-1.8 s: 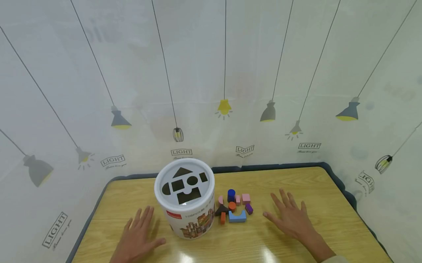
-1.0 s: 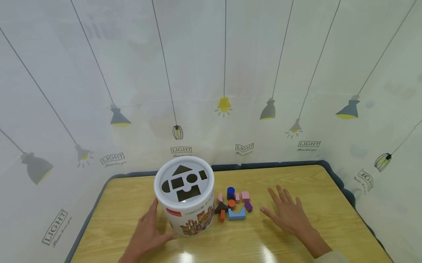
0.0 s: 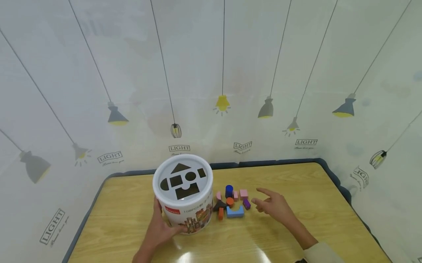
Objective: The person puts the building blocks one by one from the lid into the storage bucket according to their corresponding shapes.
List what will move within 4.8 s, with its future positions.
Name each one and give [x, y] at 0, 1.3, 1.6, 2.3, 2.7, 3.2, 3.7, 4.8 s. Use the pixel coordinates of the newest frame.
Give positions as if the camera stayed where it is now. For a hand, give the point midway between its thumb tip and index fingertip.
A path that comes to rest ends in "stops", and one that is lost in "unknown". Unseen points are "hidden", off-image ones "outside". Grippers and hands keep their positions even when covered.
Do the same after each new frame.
light blue arch block: [235, 213] [235, 213] [235, 212] [235, 213] [234, 211] [230, 205] [226, 204] [209, 198]
right hand: [252, 190] [233, 206] [232, 207] [233, 210] [233, 206] [230, 201] [226, 201] [211, 196]

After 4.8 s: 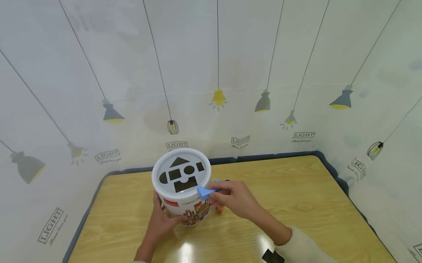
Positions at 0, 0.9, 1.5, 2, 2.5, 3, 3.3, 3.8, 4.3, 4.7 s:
light blue arch block: [206, 193] [193, 184] [186, 183] [184, 183] [182, 185] [182, 184] [183, 184] hidden hidden hidden
right hand: [209, 191] [195, 183] [188, 180] [186, 179] [186, 180] [186, 179] [186, 180] [187, 179] [199, 168] [212, 164]

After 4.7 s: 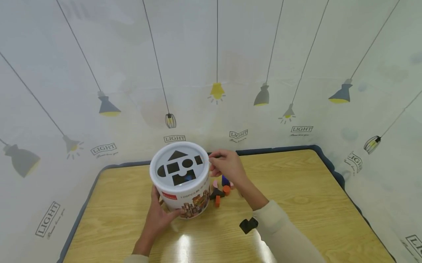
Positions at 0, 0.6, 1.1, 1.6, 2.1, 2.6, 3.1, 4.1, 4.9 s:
orange rectangular block: [218, 201] [218, 201] [218, 201] [218, 201] [218, 200] [217, 200] [217, 200] [219, 191] [220, 172]
right hand: [210, 158] [216, 170] [216, 182] [218, 190] [218, 194] [218, 195] [216, 198] [217, 187] [219, 169]

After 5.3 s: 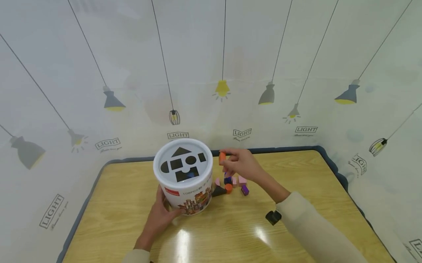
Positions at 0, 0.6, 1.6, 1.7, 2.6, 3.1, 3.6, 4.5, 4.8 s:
orange rectangular block: [222, 158] [210, 154] hidden hidden hidden hidden hidden hidden hidden
right hand: [220, 156] [208, 152] [202, 151] [203, 151] [223, 154] [230, 167] [239, 177] [242, 185] [242, 186]

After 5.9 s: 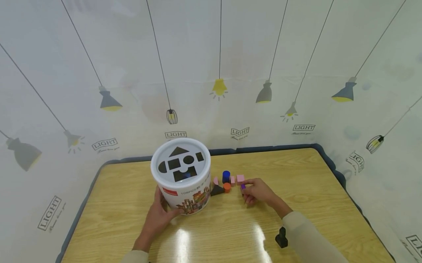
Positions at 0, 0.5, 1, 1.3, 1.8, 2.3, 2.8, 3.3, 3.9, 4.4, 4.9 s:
purple block: [243, 188] [238, 181] [230, 177] [226, 174] [220, 165] [215, 156] [204, 156] [202, 156] [199, 152] hidden hidden
right hand: [239, 185] [235, 179] [228, 175] [224, 172] [219, 163] [213, 155] [203, 155] [201, 155] [198, 152] [202, 150] [214, 147]

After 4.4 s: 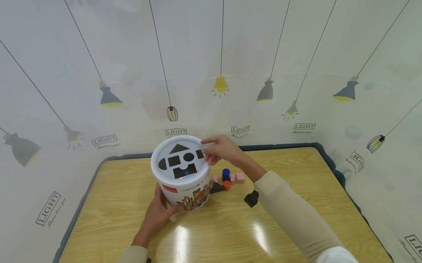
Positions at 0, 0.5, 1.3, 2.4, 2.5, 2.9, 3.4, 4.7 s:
pink cube block: [241, 177] [241, 177] [241, 177] [240, 177] [240, 177] [240, 176] [242, 175] [237, 158]
right hand: [202, 147] [214, 145] [230, 155] [240, 172] [240, 173] [239, 174] [240, 172] [235, 156]

